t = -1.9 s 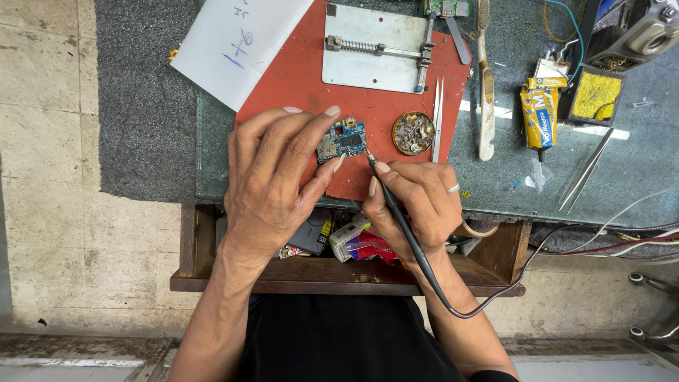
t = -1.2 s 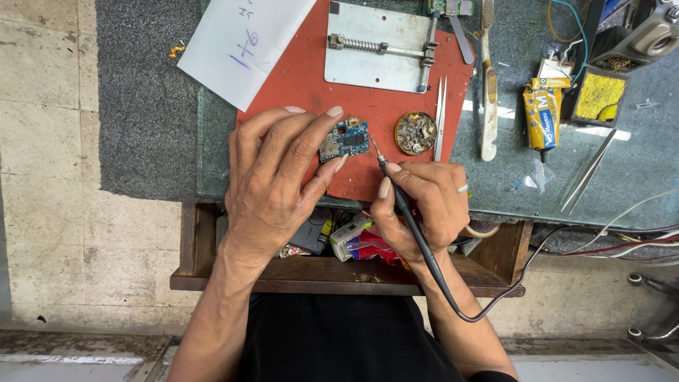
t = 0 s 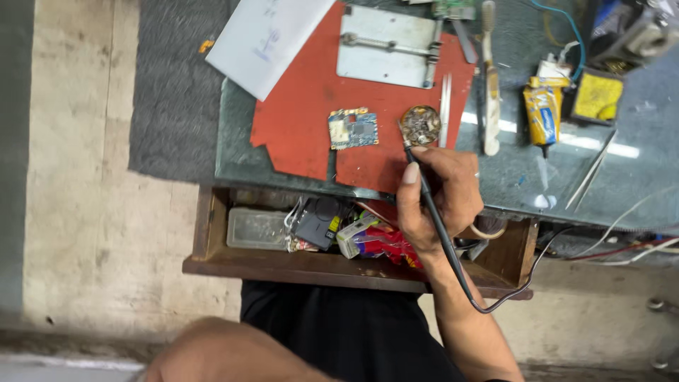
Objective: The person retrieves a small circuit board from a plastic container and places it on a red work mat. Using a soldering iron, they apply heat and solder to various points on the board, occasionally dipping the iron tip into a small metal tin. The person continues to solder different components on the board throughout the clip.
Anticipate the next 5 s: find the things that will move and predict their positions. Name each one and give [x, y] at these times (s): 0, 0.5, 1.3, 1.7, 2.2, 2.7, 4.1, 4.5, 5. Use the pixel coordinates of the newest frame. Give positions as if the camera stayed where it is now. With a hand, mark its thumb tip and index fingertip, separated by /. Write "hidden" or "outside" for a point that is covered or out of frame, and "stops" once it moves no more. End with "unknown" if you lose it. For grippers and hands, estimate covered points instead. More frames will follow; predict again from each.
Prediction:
small blue circuit board: [353, 129] [353, 129] [353, 129] [371, 137] [359, 123] stops
black soldering iron: [437, 221] [445, 218] [448, 216] [447, 216] [422, 209] [414, 210] [421, 216] [427, 215] [419, 215]
left hand: [452, 311]/[442, 289] [460, 301]/[456, 270] [351, 179]/[345, 134] [369, 173]/[375, 105] [359, 161]/[358, 91] [357, 154]/[358, 91] [357, 153]/[361, 103] [348, 145]/[354, 97] [355, 150]/[354, 97]
right hand: [414, 162]/[424, 152] [417, 162]/[426, 151] [425, 164]/[432, 152] [424, 162]/[431, 149] [387, 165]/[401, 160] [383, 167]/[391, 157] [392, 168]/[400, 161] [394, 165]/[405, 158] [386, 168]/[392, 159]

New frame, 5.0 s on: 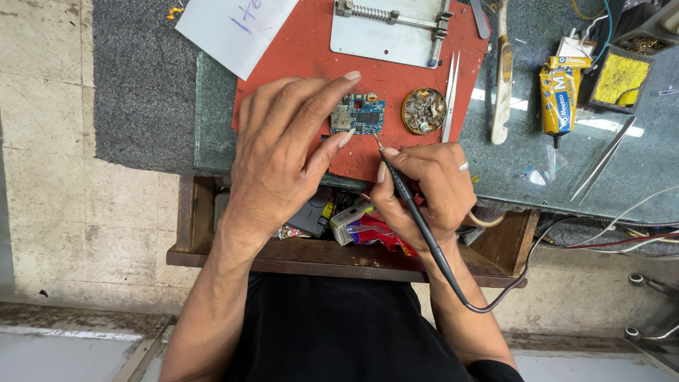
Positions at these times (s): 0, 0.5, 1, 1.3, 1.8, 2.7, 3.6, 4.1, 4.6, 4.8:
small blue circuit board: [358, 115] [358, 115] [358, 115] [358, 115] [357, 115] [357, 114] [342, 107] [341, 105] [341, 105] [347, 105]
black soldering iron: [418, 219] [414, 215] [412, 215] [413, 215] [412, 215] [461, 213] hidden hidden outside [593, 98]
right hand: [383, 163]/[391, 155] [377, 160]/[386, 152] [375, 160]/[385, 152] [376, 160]/[385, 152] [375, 160]/[385, 152] [431, 139]/[452, 122] unknown

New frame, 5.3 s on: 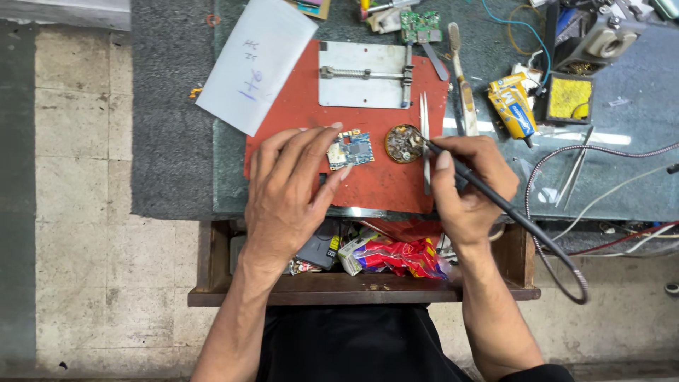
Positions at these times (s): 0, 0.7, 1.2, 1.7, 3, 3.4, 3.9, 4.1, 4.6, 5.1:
small blue circuit board: [350, 150] [354, 151] [349, 148] [349, 151] [342, 159] [341, 164] [340, 168] [340, 171] [341, 163] [335, 157]
black soldering iron: [496, 199] [488, 203] [479, 211] [421, 227] [404, 234] [402, 238] [420, 242] [415, 244] [395, 245] [389, 241]
left hand: [346, 174]/[335, 127] [349, 176]/[339, 130] [349, 173]/[336, 126] [341, 171]/[340, 127] [337, 187]/[329, 136] [339, 189]/[331, 134] [349, 186]/[325, 149] [339, 165]/[326, 150] [336, 158]/[332, 141] [333, 152]/[328, 139]
right hand: [443, 153]/[443, 145] [432, 159]/[430, 142] [439, 169]/[435, 156] [388, 188]/[389, 176] [372, 198]/[371, 187] [370, 201]/[371, 192] [391, 199]/[402, 190] [385, 204]/[394, 194] [360, 207]/[368, 198] [353, 203]/[362, 194]

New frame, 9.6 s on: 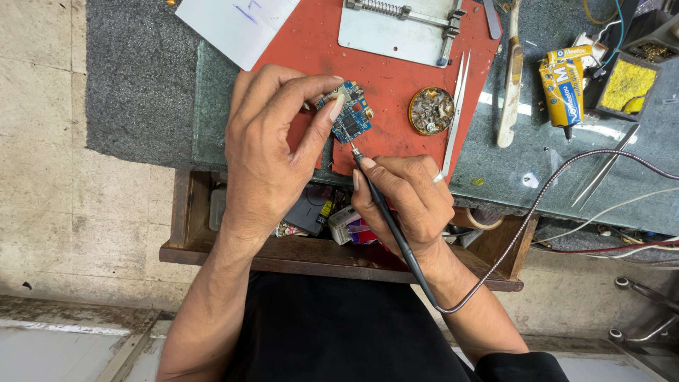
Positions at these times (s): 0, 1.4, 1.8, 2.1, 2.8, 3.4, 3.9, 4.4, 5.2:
black soldering iron: [393, 225] [393, 224] [395, 226] [394, 225] [394, 224] [394, 224] [412, 231] stops
right hand: [354, 171]/[367, 163] [354, 170]/[367, 164] [357, 171]/[370, 165] [357, 171]/[369, 165] [356, 170]/[368, 164] [358, 169]/[370, 165] [378, 169]/[390, 167] [373, 167]/[385, 163] [373, 168]/[384, 163]

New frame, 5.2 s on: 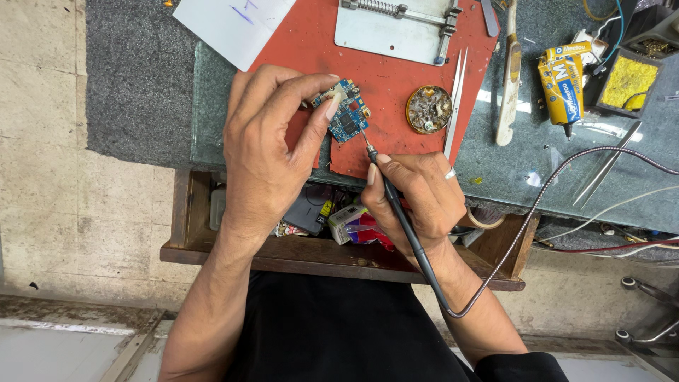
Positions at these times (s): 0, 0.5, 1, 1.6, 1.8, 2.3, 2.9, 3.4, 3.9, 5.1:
right hand: [371, 165]/[381, 160] [372, 164]/[382, 160] [372, 164]/[382, 160] [377, 164]/[385, 161] [377, 166]/[386, 162] [376, 166]/[385, 163] [376, 167]/[385, 164] [374, 162]/[385, 160] [373, 164]/[384, 159] [384, 162]/[396, 159]

